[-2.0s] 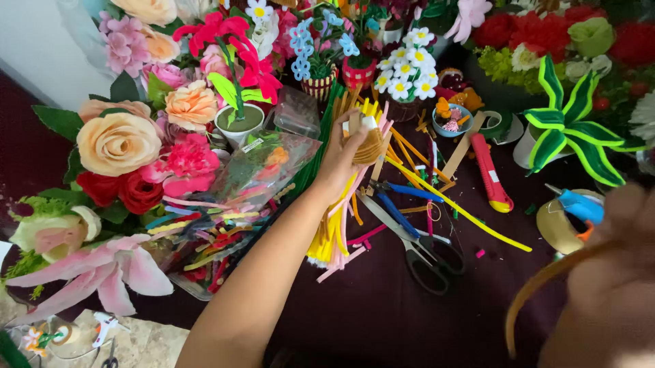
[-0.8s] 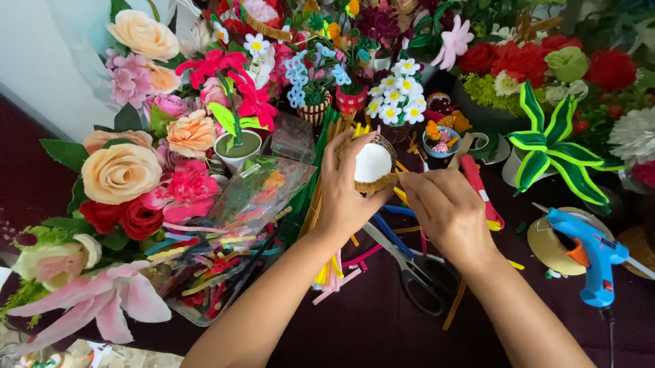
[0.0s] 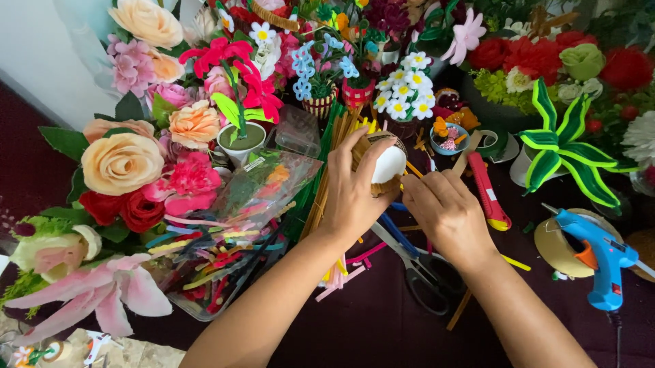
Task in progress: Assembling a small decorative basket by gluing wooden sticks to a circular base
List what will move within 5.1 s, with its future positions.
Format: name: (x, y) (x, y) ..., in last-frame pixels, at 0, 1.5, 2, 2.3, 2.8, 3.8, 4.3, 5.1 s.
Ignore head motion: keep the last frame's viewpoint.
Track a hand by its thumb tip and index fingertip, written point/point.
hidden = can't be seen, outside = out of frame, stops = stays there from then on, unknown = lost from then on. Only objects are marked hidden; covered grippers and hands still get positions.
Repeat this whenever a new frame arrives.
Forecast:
small round basket with white base and brown sides: (383, 164) (382, 160) (387, 160) (386, 166) (389, 170) (368, 158) (361, 158) (365, 165)
brown pipe cleaner: (469, 286) (478, 256) (443, 186) (425, 182) (427, 183) (489, 101) (450, 126) (448, 162)
blue-handled cutting pliers: (394, 219) (394, 219) (394, 219) (394, 219) (394, 219) (394, 219) (392, 211) (405, 189)
left hand: (399, 179)/(392, 139) (401, 185)/(377, 143) (398, 188)/(381, 145) (389, 167)/(378, 148) (386, 166)/(386, 151) (369, 147)/(377, 135) (361, 153)/(361, 136) (370, 164)/(367, 141)
right hand: (408, 182)/(410, 188) (408, 177)/(405, 167) (409, 182)/(406, 173) (409, 182)/(406, 178) (408, 183)/(405, 177) (399, 205)/(407, 201) (389, 224)/(402, 196) (398, 190)/(388, 187)

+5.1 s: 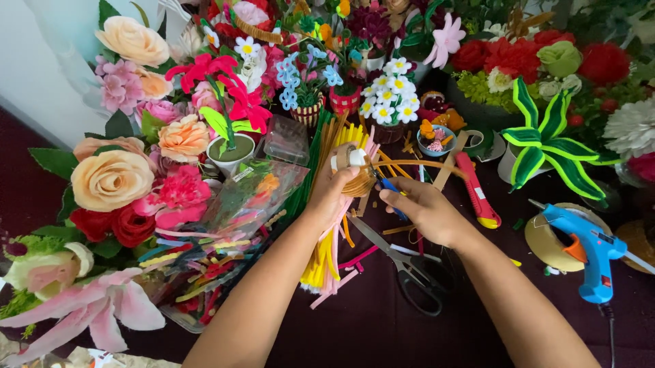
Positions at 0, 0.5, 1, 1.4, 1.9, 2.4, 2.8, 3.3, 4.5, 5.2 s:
small round basket with white base and brown sides: (353, 170) (352, 169) (353, 169) (341, 162) (358, 168) (366, 171) (363, 168) (368, 168) stops
brown pipe cleaner: (420, 163) (424, 158) (436, 150) (472, 225) (472, 225) (472, 225) (472, 225) (472, 225) (451, 209) (468, 201)
blue-handled cutting pliers: (391, 191) (390, 187) (389, 186) (376, 212) (381, 228) stops
left hand: (357, 168)/(354, 146) (356, 168)/(355, 148) (359, 169)/(356, 148) (344, 158)/(340, 139) (370, 181)/(355, 140) (384, 191)/(368, 144) (384, 187)/(363, 144) (392, 190)/(367, 142) (384, 176)/(365, 142) (384, 187)/(365, 137)
right hand: (385, 193)/(376, 190) (383, 190)/(381, 200) (384, 190)/(388, 212) (368, 221)/(383, 202) (395, 173)/(384, 168) (387, 180)/(384, 183) (390, 176)/(388, 174) (387, 181)/(387, 173) (411, 174)/(411, 171) (400, 183)/(395, 184)

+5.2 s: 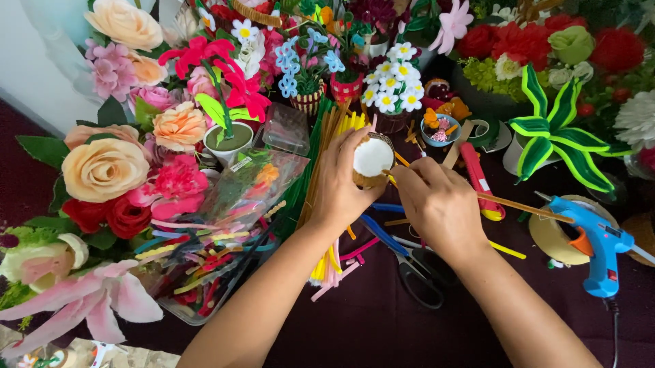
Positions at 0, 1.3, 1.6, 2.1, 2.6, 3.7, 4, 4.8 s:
small round basket with white base and brown sides: (372, 159) (366, 157) (366, 157) (365, 154) (375, 158) (379, 171) (385, 176) (364, 167)
brown pipe cleaner: (483, 196) (476, 204) (421, 174) (399, 172) (398, 174) (397, 186) (403, 188) (386, 150)
left hand: (387, 179)/(369, 127) (390, 171)/(358, 132) (398, 177)/(360, 138) (395, 175)/(363, 136) (384, 166)/(369, 139) (383, 167)/(383, 156) (381, 164)/(384, 151) (371, 162)/(368, 148)
right hand: (405, 175)/(399, 176) (398, 174)/(390, 174) (401, 171)/(394, 165) (396, 173)/(390, 166) (396, 175)/(399, 172) (393, 181)/(393, 178) (396, 184)/(395, 183) (409, 170)/(411, 167)

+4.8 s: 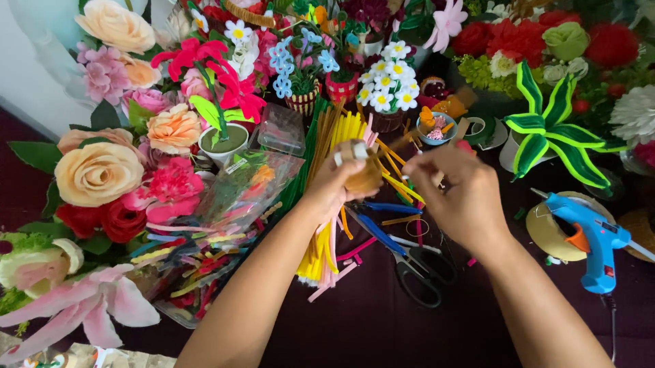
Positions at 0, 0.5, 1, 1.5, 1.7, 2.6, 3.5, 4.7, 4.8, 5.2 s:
small round basket with white base and brown sides: (359, 167) (342, 156) (342, 157) (346, 159) (345, 159) (340, 158) (357, 162) stops
brown pipe cleaner: (377, 149) (394, 109) (405, 118) (416, 131) (417, 129) (412, 150) hidden hidden hidden hidden
blue-handled cutting pliers: (381, 220) (369, 215) (389, 180) (386, 180) (387, 179) (387, 180) (379, 221) stops
left hand: (365, 162)/(363, 148) (348, 146)/(339, 138) (353, 154)/(345, 137) (356, 159)/(349, 138) (356, 159)/(349, 138) (352, 153)/(342, 135) (377, 177)/(363, 139) (385, 180)/(365, 136) stops
right hand: (403, 168)/(405, 166) (367, 235)/(381, 201) (383, 187)/(371, 182) (380, 182)/(371, 186) (383, 180)/(376, 185) (377, 190)/(384, 176) (387, 168)/(379, 170) (386, 166)/(381, 165) (383, 166)/(380, 163) (382, 171)/(382, 165)

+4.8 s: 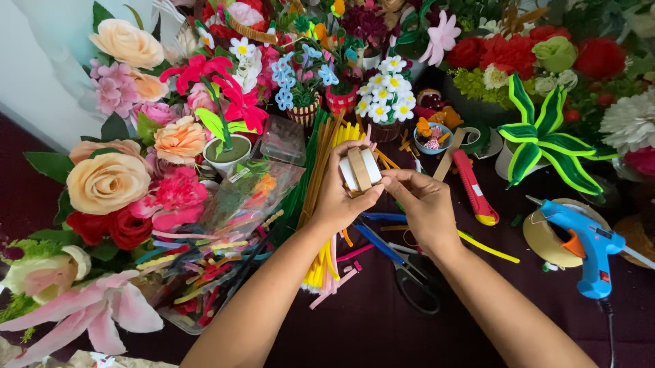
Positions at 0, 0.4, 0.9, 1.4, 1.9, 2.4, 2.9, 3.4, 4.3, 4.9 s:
brown pipe cleaner: hidden hidden hidden (393, 190) (421, 171) (446, 196) (447, 200) (445, 199) (383, 176) (376, 172)
left hand: (384, 188)/(362, 144) (383, 187)/(362, 144) (384, 194)/(369, 148) (358, 168)/(358, 149) (382, 181)/(348, 129) (373, 183)/(355, 135) (374, 185)/(364, 141) (373, 185)/(363, 144) (389, 181)/(355, 144) (382, 180)/(361, 146)
right hand: (381, 175)/(378, 172) (380, 180)/(380, 175) (379, 188)/(376, 186) (392, 190)/(393, 182) (402, 165)/(396, 154) (389, 186)/(386, 190) (384, 190)/(387, 192) (385, 190)/(385, 189) (388, 176)/(379, 170) (384, 176)/(383, 172)

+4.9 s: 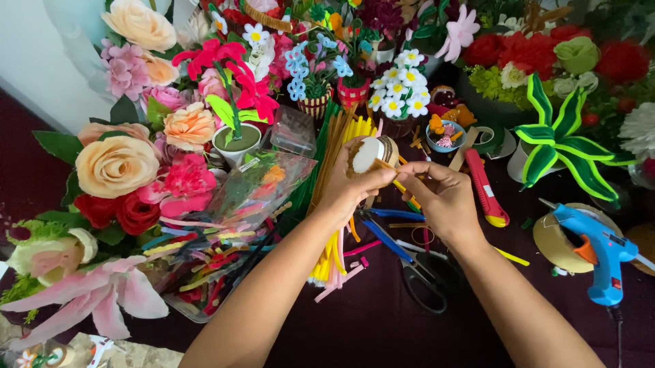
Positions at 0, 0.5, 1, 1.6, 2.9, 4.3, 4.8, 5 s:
small round basket with white base and brown sides: (372, 156) (372, 164) (377, 170) (385, 188) (350, 157) (353, 161) (347, 156) (362, 161)
brown pipe cleaner: (389, 168) (390, 176) (390, 183) (401, 199) (393, 138) (408, 160) hidden hidden
blue-handled cutting pliers: (386, 226) (386, 226) (386, 226) (386, 226) (400, 187) (399, 183) (387, 226) (387, 226)
left hand: (395, 176)/(374, 141) (383, 165)/(371, 145) (373, 158)/(376, 149) (395, 195)/(399, 157) (360, 154)/(353, 135) (365, 159)/(357, 140) (356, 152)/(347, 132) (376, 167)/(365, 135)
right hand: (397, 172)/(396, 168) (394, 177)/(395, 176) (391, 183)/(392, 180) (403, 194)/(399, 193) (398, 192)/(389, 186) (391, 186)/(390, 199) (384, 193)/(386, 187) (406, 166)/(401, 159)

